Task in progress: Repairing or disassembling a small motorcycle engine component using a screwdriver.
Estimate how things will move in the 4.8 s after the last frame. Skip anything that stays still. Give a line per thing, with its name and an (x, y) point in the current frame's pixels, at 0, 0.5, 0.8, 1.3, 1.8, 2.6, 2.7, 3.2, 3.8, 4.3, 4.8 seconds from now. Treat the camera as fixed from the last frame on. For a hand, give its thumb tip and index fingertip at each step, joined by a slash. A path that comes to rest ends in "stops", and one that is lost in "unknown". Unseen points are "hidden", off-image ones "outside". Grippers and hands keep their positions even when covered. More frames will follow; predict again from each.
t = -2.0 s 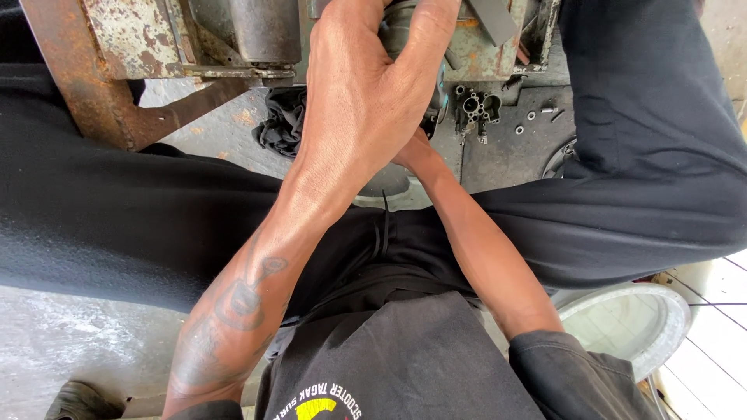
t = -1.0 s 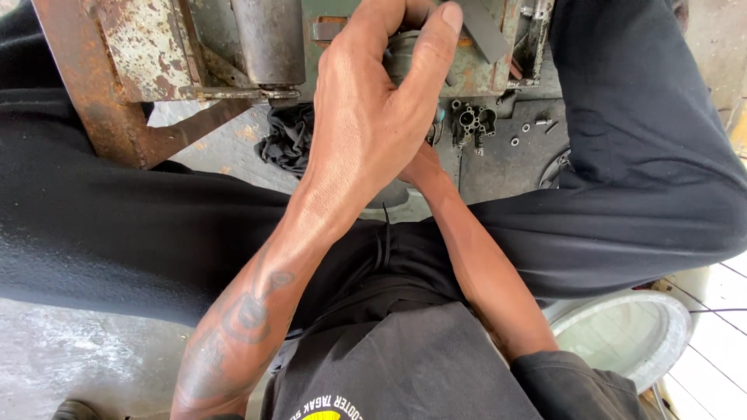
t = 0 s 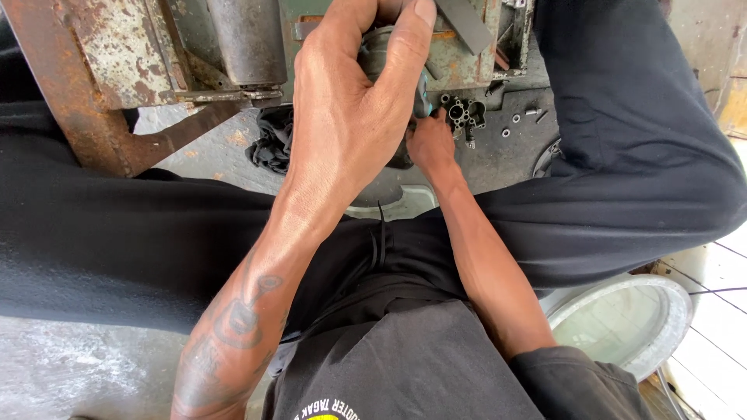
silver carburetor top cover: (376, 50) (379, 52) (368, 60) (396, 75) (403, 65) (393, 80) (388, 79) (389, 76) (393, 71) (378, 41) (382, 42)
metal tray of small parts: (399, 154) (397, 159) (384, 153) (373, 150) (381, 144) (381, 141) (381, 140) (387, 136) (409, 126) stops
left hand: (420, 24)/(424, 10) (425, 26)/(416, 39) (414, 27)/(407, 43) outside/(425, 54) outside/(428, 26) (401, 23)/(418, 40) (395, 26)/(408, 50) (388, 31)/(410, 46) (401, 11)/(417, 46) (419, 21)/(426, 51) (426, 25)/(435, 26)
right hand: (410, 133)/(411, 122) (391, 118)/(407, 116) (392, 119)/(404, 111) (402, 117)/(416, 108) (406, 153)/(422, 164) (416, 132)/(420, 148) (414, 138)/(417, 158) (416, 133)/(421, 156) (395, 130)/(382, 129) (374, 129)/(383, 133) (353, 138)/(355, 119)

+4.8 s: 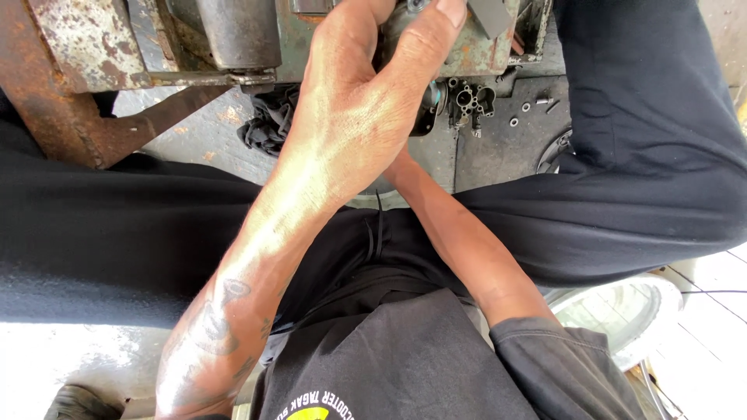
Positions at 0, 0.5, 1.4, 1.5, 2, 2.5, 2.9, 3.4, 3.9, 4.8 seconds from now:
silver carburetor top cover: (394, 26) (390, 35) (393, 25) (390, 30) (424, 54) (422, 54) (418, 50) (404, 9) (405, 18) (411, 20)
left hand: (451, 8)/(458, 8) (438, 28)/(447, 17) (451, 11)/(453, 6) outside (418, 8)/(448, 7) (424, 10)/(450, 4) (423, 8)/outside (431, 12)/(444, 15) (432, 20)/outside (437, 23)/(448, 9)
right hand: (352, 121)/(354, 100) (357, 110)/(372, 89) (348, 119)/(358, 90) (347, 113)/(358, 88) (347, 96)/(360, 78) (350, 98)/(368, 98) (363, 90)/(379, 74) (358, 113)/(369, 98) (375, 151)/(382, 138) (365, 125)/(369, 115)

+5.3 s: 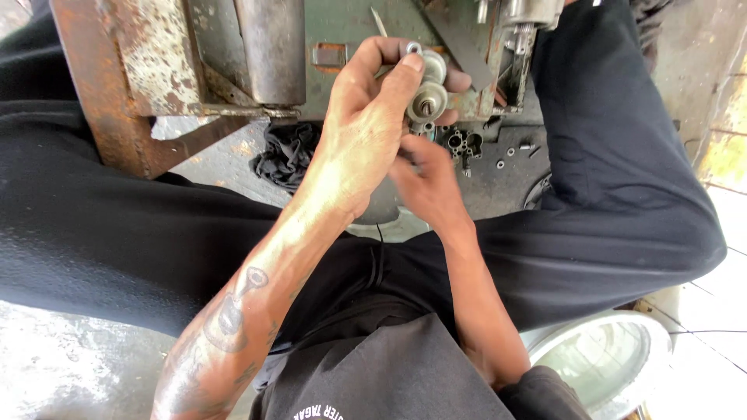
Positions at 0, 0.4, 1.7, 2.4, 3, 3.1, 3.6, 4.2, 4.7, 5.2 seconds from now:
silver carburetor top cover: (427, 91) (409, 77) (418, 73) (416, 79) (418, 79) (415, 79) (413, 84) (408, 72) (404, 70) (394, 53)
left hand: (410, 56)/(428, 62) (385, 44)/(410, 56) (443, 92)/(441, 36) (434, 81)/(435, 50) (428, 91)/(425, 50) (429, 95)/(423, 52) (436, 101)/(422, 56) (434, 95)/(418, 41) (425, 88)/(413, 40) (419, 70)/(406, 19)
right hand: (391, 160)/(386, 154) (430, 134)/(430, 130) (440, 118)/(440, 113) (432, 120)/(458, 92) (438, 117)/(457, 99) (436, 117)/(455, 98) (430, 119)/(453, 96) (419, 146)/(417, 141) (409, 142)/(412, 120) (429, 143)/(432, 147)

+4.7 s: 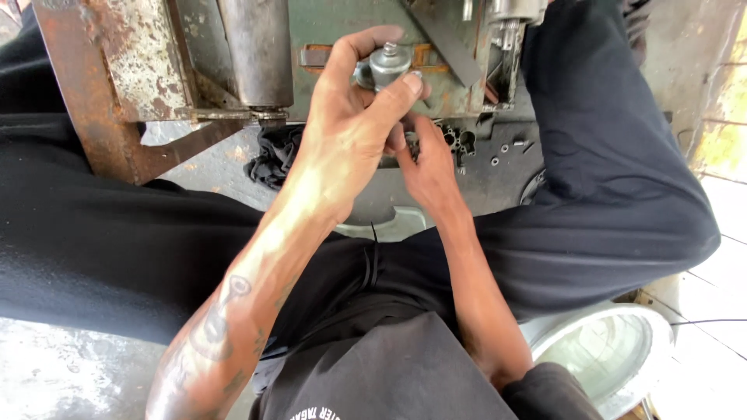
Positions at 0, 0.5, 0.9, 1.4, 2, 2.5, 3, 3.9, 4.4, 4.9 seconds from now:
silver carburetor top cover: (389, 66) (378, 49) (366, 43) (350, 35) (330, 30) (337, 32) (349, 43) (336, 52) (363, 51) (396, 86)
teal-handled screwdriver: hidden (394, 134) (396, 136) (419, 146) (436, 54) (422, 48) (421, 61) stops
gray rubber boot: hidden hidden hidden hidden hidden hidden hidden hidden (391, 149) (467, 104)
left hand: (410, 84)/(397, 36) (402, 66)/(388, 16) (392, 60)/(375, 5) (376, 51)/outside (353, 42)/outside (359, 47)/outside (368, 59)/(362, 22) (368, 63)/(361, 30) (397, 68)/(376, 32) (436, 107)/(405, 68)
right hand: (401, 139)/(403, 116) (422, 139)/(426, 143) (430, 124)/(425, 128) (450, 139)/(447, 143) (488, 72)/(474, 72) (479, 81)/(455, 78) (389, 147)/(384, 141) (369, 162)/(371, 147) (380, 160)/(385, 147) (461, 124)/(482, 99)

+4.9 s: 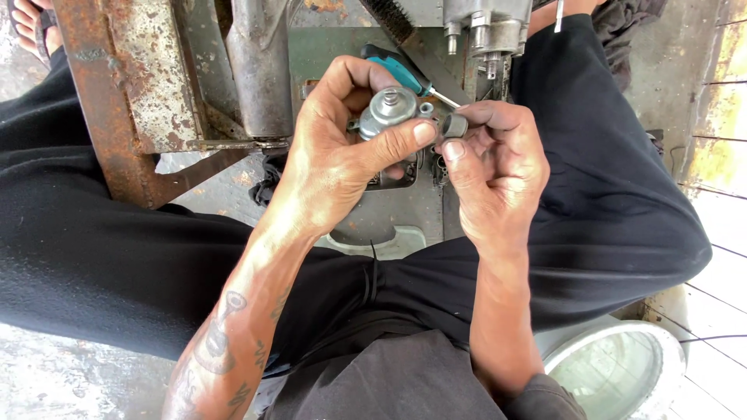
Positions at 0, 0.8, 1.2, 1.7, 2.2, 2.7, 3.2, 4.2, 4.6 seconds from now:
silver carburetor top cover: (390, 112) (382, 131) (378, 135) (359, 125) (332, 109) (320, 110) (316, 114) (322, 113) (329, 112)
gray rubber boot: (454, 126) (432, 134) (424, 138) (402, 122) hidden hidden hidden hidden hidden
left hand: (425, 128)/(398, 96) (417, 149)/(411, 119) (422, 152)/(413, 124) (411, 132)/(402, 118) (372, 119)/(372, 100) (365, 101)/(361, 95) (363, 106)/(363, 99) (363, 105)/(366, 98) (364, 118)/(373, 98)
right hand: (449, 143)/(467, 121) (428, 146)/(443, 124) (417, 154)/(432, 130) (403, 139)/(426, 117) (414, 154)/(411, 157) (381, 173)/(376, 165) (355, 179)/(369, 163) (363, 167)/(372, 162) (367, 163)/(369, 170)

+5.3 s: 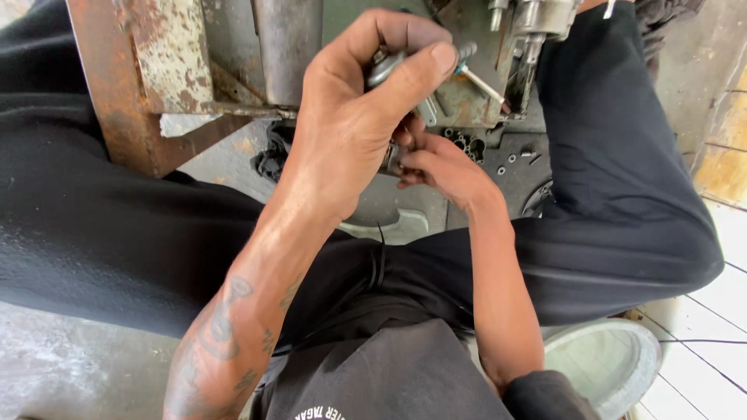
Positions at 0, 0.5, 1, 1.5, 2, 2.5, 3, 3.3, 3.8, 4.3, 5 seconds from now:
silver carburetor top cover: (390, 70) (424, 70) (430, 22) (388, 37) (375, 50) (382, 61) (384, 62) (388, 58) (394, 63) (401, 60) (395, 67)
gray rubber boot: (465, 52) (513, 58) outside hidden hidden hidden hidden hidden hidden hidden hidden
small metal screw: hidden hidden hidden hidden hidden hidden hidden hidden (433, 171) (419, 155) hidden
left hand: (433, 61)/(436, 69) (467, 79)/(475, 54) (493, 30)/(483, 15) (436, 40)/(437, 27) (417, 65)/(427, 43) (437, 56)/(429, 47) (435, 58)/(429, 46) (422, 78)/(427, 38) (446, 55)/(436, 50) (456, 55)/(448, 50) (446, 66)/(441, 53)
right hand: (403, 160)/(398, 152) (573, 102)/(593, 79) (588, 86)/(587, 46) (395, 158)/(401, 153) (384, 151)/(391, 140) (376, 161)/(382, 156) (371, 154)/(384, 161) (389, 155)/(393, 159) (450, 169)/(435, 170) (431, 152)/(422, 149) (402, 157)/(403, 150)

